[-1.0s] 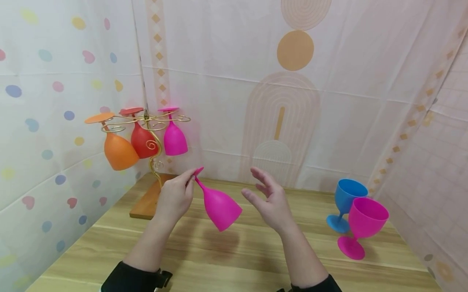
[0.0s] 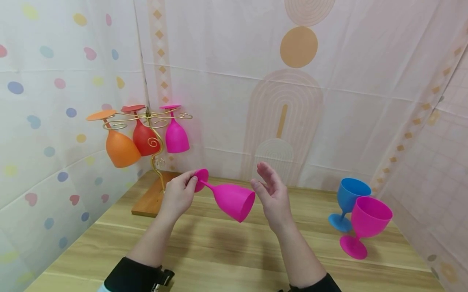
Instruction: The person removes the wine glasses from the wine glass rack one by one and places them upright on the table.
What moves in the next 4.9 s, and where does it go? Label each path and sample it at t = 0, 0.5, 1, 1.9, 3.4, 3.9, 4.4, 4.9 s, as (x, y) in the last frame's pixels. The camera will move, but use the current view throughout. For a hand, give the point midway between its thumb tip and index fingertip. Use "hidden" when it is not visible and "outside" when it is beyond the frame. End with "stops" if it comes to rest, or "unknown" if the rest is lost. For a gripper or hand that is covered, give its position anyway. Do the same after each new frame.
pink plastic wine glass: (230, 199) (231, 195) (233, 188) (235, 184) (255, 173) (270, 168) (282, 167) (294, 167)
left hand: (188, 173) (189, 176) (191, 178) (194, 181) (202, 176) (206, 179) stops
right hand: (246, 171) (244, 172) (237, 176) (234, 179) (250, 171) (264, 165) (274, 163) (285, 162)

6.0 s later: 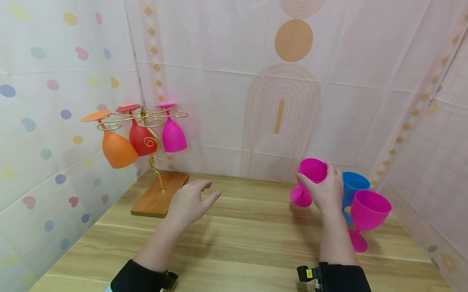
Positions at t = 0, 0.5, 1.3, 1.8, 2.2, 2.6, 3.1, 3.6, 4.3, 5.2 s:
pink plastic wine glass: (310, 178) (314, 183) (316, 187) (316, 187) (317, 187) (316, 187) (315, 188) (318, 187) (319, 187) (323, 185)
left hand: (206, 188) (207, 189) (207, 190) (207, 190) (207, 191) (207, 191) (207, 191) (207, 191) (206, 190) (198, 178)
right hand: (302, 167) (306, 171) (308, 175) (309, 173) (309, 174) (308, 170) (296, 170) (302, 177) (298, 167) (273, 181)

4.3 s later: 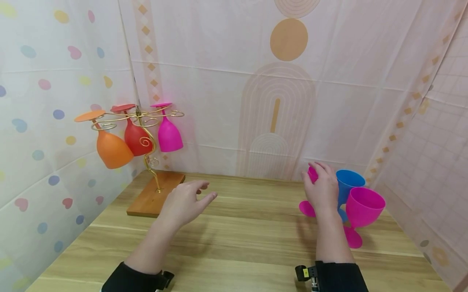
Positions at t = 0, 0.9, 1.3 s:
left hand: (203, 190) (195, 178) (177, 166)
right hand: (294, 166) (269, 180) (264, 185)

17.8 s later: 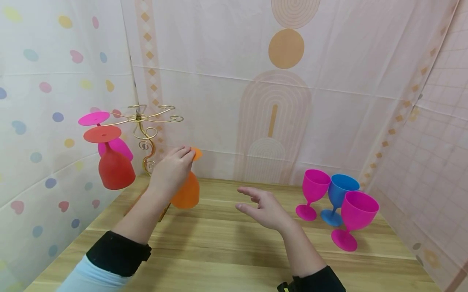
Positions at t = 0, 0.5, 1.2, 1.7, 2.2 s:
orange plastic wine glass: (187, 187) (195, 196) (209, 197) (218, 193) (224, 188)
left hand: (184, 155) (187, 164) (184, 164) stops
right hand: (226, 197) (227, 197) (232, 188) (239, 177) (241, 175)

